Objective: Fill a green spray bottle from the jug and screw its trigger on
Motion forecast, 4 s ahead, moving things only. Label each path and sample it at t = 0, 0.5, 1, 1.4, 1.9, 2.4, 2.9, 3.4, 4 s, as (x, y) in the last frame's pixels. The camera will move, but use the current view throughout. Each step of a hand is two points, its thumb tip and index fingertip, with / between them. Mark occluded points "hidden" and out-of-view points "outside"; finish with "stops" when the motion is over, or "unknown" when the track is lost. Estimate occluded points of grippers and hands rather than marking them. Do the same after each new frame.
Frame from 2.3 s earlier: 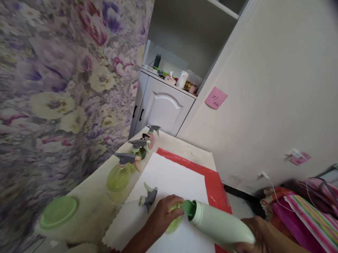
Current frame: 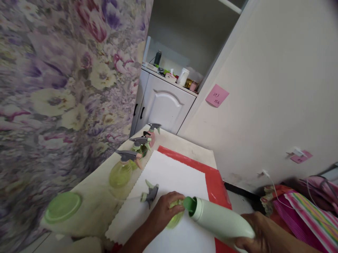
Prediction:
pale green detergent jug: (222, 223) (220, 229) (208, 200) (202, 183) (193, 179) stops
translucent green spray bottle: (175, 215) (175, 215) (176, 215) (176, 212) (175, 210) (173, 211) (171, 213) (170, 219) (170, 229)
gray and green spray trigger: (151, 194) (151, 194) (151, 194) (151, 194) (151, 194) (151, 194) (153, 192) (154, 194) (167, 183)
left hand: (184, 208)/(187, 202) (184, 207)/(187, 202) (183, 207)/(187, 201) (180, 208)/(185, 200) (178, 209)/(184, 199) (167, 190)/(170, 189) (141, 198)/(150, 194) (142, 198)/(148, 197) (170, 191)/(166, 177)
right hand: (234, 244)/(243, 244) outside/(239, 252) unknown

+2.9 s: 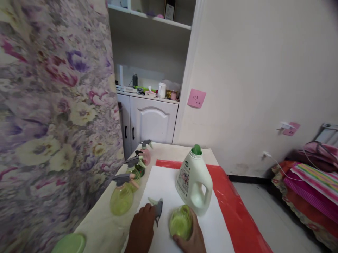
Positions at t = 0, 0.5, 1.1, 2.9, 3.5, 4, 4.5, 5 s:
translucent green spray bottle: (181, 224) (181, 231) (182, 241) hidden (183, 240) stops
gray and green spray trigger: (157, 209) (158, 210) (153, 195) (189, 216) (191, 215) (188, 213) (193, 217) (191, 215)
left hand: (147, 219)/(156, 212) (147, 218)/(154, 215) (161, 201)/(157, 189) (191, 228)/(186, 215) (189, 229)/(188, 215) (192, 229)/(184, 214) (191, 228)/(192, 214) (190, 225)/(187, 210)

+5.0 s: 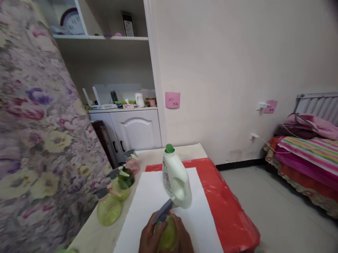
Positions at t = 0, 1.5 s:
left hand: (165, 220)/(166, 208) (166, 222)/(164, 216)
right hand: (164, 251)/(169, 215) (163, 248)/(162, 224)

